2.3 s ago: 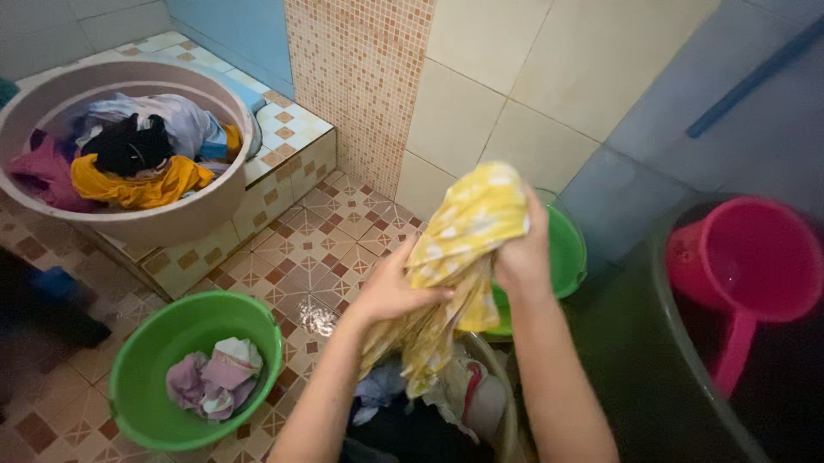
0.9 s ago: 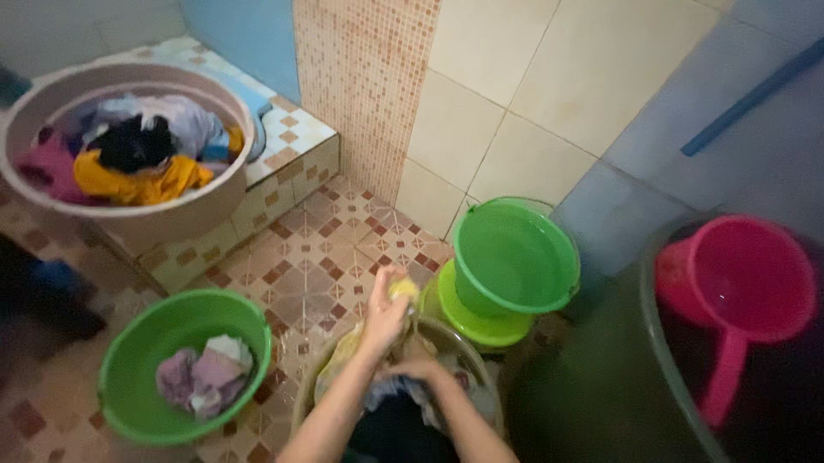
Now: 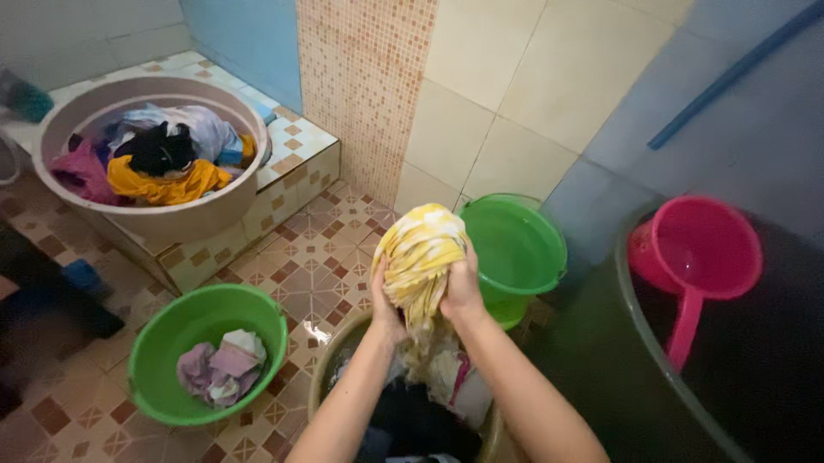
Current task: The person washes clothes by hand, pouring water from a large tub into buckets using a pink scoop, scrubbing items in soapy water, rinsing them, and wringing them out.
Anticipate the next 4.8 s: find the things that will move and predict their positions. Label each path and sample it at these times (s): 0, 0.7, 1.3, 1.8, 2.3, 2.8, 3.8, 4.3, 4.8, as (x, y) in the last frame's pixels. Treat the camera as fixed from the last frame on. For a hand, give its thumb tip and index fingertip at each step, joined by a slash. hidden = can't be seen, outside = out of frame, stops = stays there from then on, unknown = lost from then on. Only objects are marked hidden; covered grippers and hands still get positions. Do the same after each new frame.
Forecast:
yellow and white patterned garment: (421, 264) (439, 244) (495, 232) (491, 246) (492, 236) (530, 174) (498, 261) (487, 255) (523, 215)
left hand: (383, 257)/(416, 251) (414, 236)/(434, 227) (487, 222)/(481, 212) (472, 252)/(469, 249) (498, 178)/(493, 163) (571, 109)/(566, 86) (462, 277)/(455, 260) (443, 270)/(435, 254) (443, 272)/(437, 257)
right hand: (449, 238)/(440, 220) (468, 221)/(461, 210) (501, 244)/(534, 216) (487, 264)/(497, 252) (489, 256)/(517, 230) (489, 217)/(519, 198) (486, 243)/(491, 248) (491, 237)/(501, 238) (543, 174)/(563, 169)

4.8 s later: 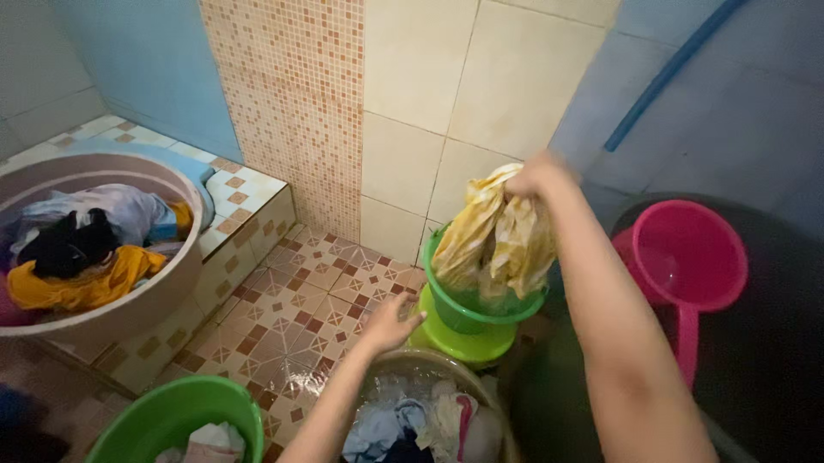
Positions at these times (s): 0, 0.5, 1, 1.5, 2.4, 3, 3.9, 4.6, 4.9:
yellow and white patterned garment: (496, 238) (464, 276) (462, 273) (478, 219) (249, 319) (344, 303) (329, 294) outside outside
left hand: (424, 315)/(414, 298) (417, 312)/(405, 296) (413, 311)/(405, 296) (377, 271)/(378, 277) (222, 279)/(277, 262) (317, 297)/(339, 299) (349, 315)/(346, 295) (210, 421)/(181, 397) (302, 371)/(280, 342)
right hand: (508, 194)/(527, 185) (472, 277)/(476, 270) (471, 277)/(476, 282) (500, 152)/(502, 148) (241, 335)/(237, 294) (344, 269)/(328, 276) (333, 253)/(334, 260) (240, 424)/(254, 390) (355, 383)/(365, 369)

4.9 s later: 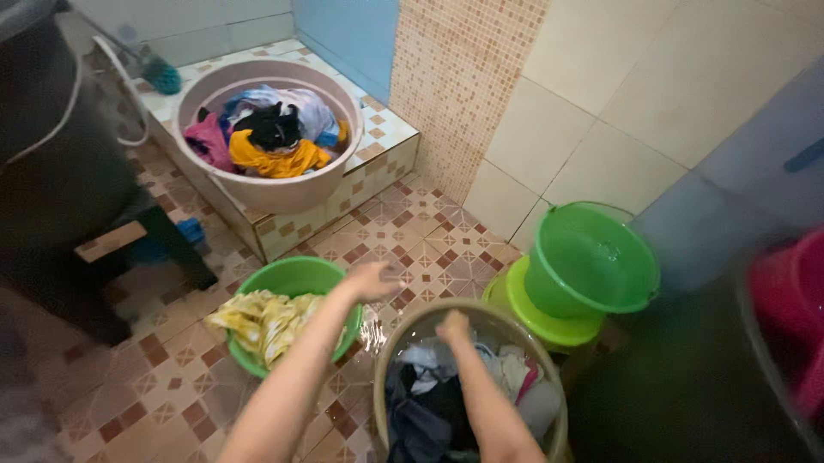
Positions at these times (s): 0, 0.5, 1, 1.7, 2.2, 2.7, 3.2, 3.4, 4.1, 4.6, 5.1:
small light grey garment: hidden (451, 336) (481, 322) (505, 326) (465, 370) (483, 315) (468, 329) (447, 349) (448, 331) (488, 286) (502, 272)
left hand: (405, 287)/(391, 260) (452, 302)/(443, 283) (460, 333)/(469, 305) (461, 313)/(472, 290) (460, 363)/(456, 346) (507, 304)/(507, 289) (455, 328)/(467, 309) (445, 362)/(439, 354) (442, 289)/(461, 304) (465, 265)/(474, 261) (520, 306)/(506, 273)
right hand: (432, 323)/(443, 315) (440, 341)/(458, 342) (486, 317)/(487, 312) (539, 286)/(534, 284) (464, 362)/(462, 356) (471, 325)/(472, 306) (479, 334)/(482, 322) (458, 361)/(456, 351) (456, 335)/(453, 320) (514, 269)/(505, 258) (508, 255)/(499, 251)

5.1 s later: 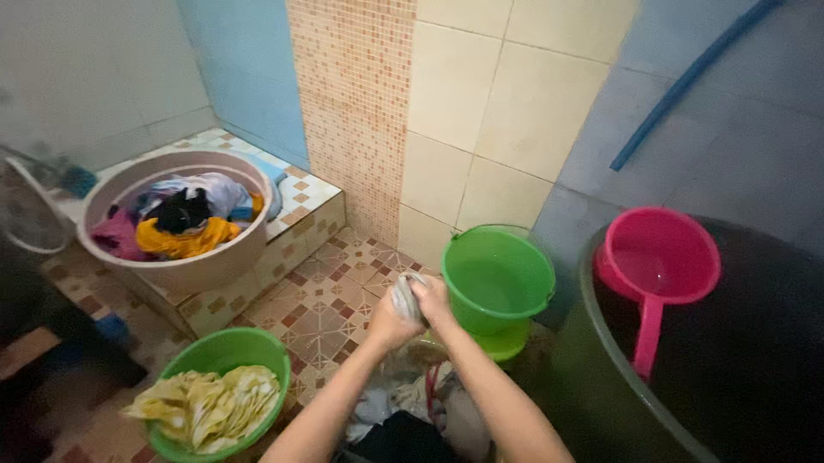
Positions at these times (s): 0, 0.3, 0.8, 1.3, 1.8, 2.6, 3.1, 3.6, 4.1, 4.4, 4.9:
small light grey garment: (407, 298) (457, 255) (497, 279) (481, 256) (479, 281) (481, 220) (477, 289) (475, 258) (475, 274) (474, 288) (462, 245)
left hand: (423, 325)/(408, 299) (459, 301)/(421, 259) (445, 291)/(423, 275) (441, 291)/(427, 276) (435, 287)/(424, 276) (437, 288)/(425, 274) (432, 285)/(418, 272) (431, 286)/(420, 274) (432, 285)/(420, 274) (430, 288)/(419, 278) (412, 272)/(418, 288)
right hand: (412, 282)/(406, 280) (474, 248)/(486, 239) (475, 302)/(482, 298) (482, 243)/(490, 234) (497, 273)/(499, 273) (502, 190)/(507, 184) (488, 304)/(487, 298) (491, 238)/(486, 236) (492, 263)/(490, 252) (470, 316)/(474, 308) (476, 211)/(480, 207)

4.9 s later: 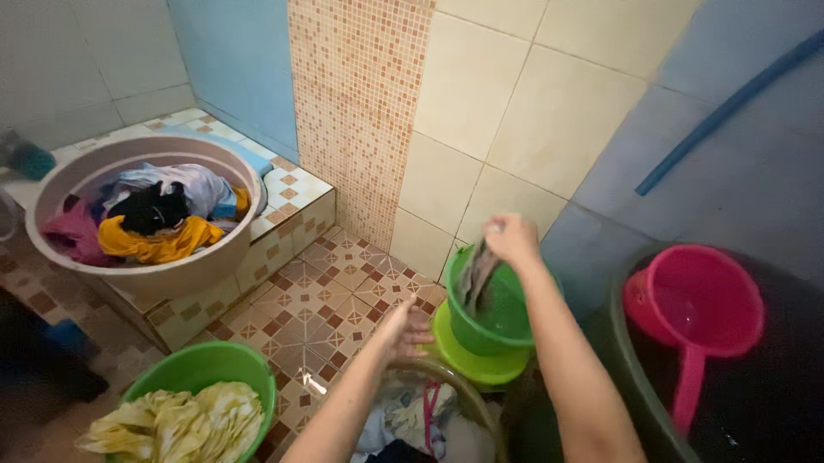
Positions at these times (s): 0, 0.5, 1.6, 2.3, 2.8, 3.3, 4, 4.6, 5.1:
small light grey garment: (478, 270) (362, 308) (341, 310) (213, 397) stops
blue-grey and black garment: (377, 431) (377, 431) (377, 431) (377, 431) (372, 412) (413, 370) (387, 412) (385, 419) (412, 383)
left hand: (416, 293)/(420, 307) (343, 286)/(369, 286) (361, 317)/(338, 305) (308, 341)/(280, 307) (374, 349)/(361, 323) (373, 406)/(391, 359) (371, 419)/(373, 395) (373, 414)/(365, 405) (424, 340)/(418, 337)
right hand: (488, 226)/(492, 221) (370, 312)/(354, 292) (339, 287)/(347, 292) (343, 382)/(348, 370) (371, 397)/(381, 398) (426, 320)/(427, 318) (405, 429)/(404, 387) (399, 414)/(395, 389) (402, 387)/(425, 332)

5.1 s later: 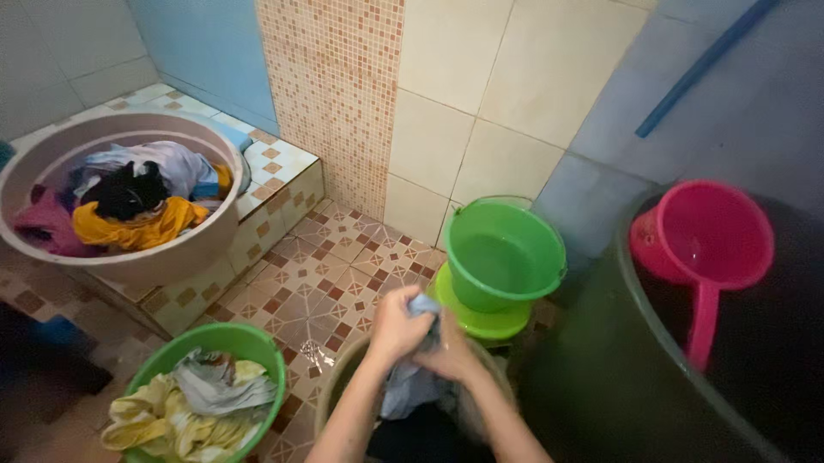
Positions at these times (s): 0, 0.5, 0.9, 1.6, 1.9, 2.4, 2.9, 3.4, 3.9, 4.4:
blue-grey and black garment: (418, 354) (420, 357) (391, 379) (405, 348) (415, 320) (451, 306) (407, 355) (403, 359) (427, 347) (411, 320)
left hand: (428, 311)/(421, 308) (420, 322)/(400, 292) (381, 405)/(376, 390) (392, 326)/(393, 318) (385, 289)/(365, 266) (407, 374)/(409, 355) (389, 386)/(390, 360) (385, 400)/(382, 385) (416, 305)/(421, 304) (370, 288)/(374, 287)
right hand: (409, 358)/(429, 303) (456, 321)/(444, 308) (403, 387)/(399, 374) (402, 358)/(393, 346) (434, 293)/(423, 286) (498, 232)/(486, 224) (407, 392)/(402, 351) (388, 388)/(402, 373) (425, 379)/(445, 342) (416, 313)/(422, 285)

